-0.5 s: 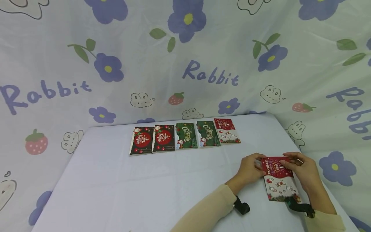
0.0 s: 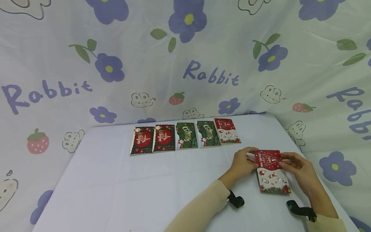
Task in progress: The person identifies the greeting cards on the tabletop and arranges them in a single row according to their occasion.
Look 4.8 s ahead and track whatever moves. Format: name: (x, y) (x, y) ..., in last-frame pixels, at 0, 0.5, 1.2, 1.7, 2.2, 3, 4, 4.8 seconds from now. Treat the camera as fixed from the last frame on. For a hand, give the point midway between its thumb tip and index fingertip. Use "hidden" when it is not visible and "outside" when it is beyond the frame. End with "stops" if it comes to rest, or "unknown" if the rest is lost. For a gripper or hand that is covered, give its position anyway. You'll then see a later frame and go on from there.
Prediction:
red and white Christmas card: (272, 171) (267, 165) (268, 163) (266, 160) (265, 157) (256, 136) (248, 127) (246, 129)
left hand: (254, 159) (248, 153) (250, 156) (250, 158) (248, 155) (241, 138) (238, 133) (238, 134)
right hand: (275, 159) (271, 163) (272, 161) (271, 159) (269, 156) (260, 133) (251, 129) (249, 129)

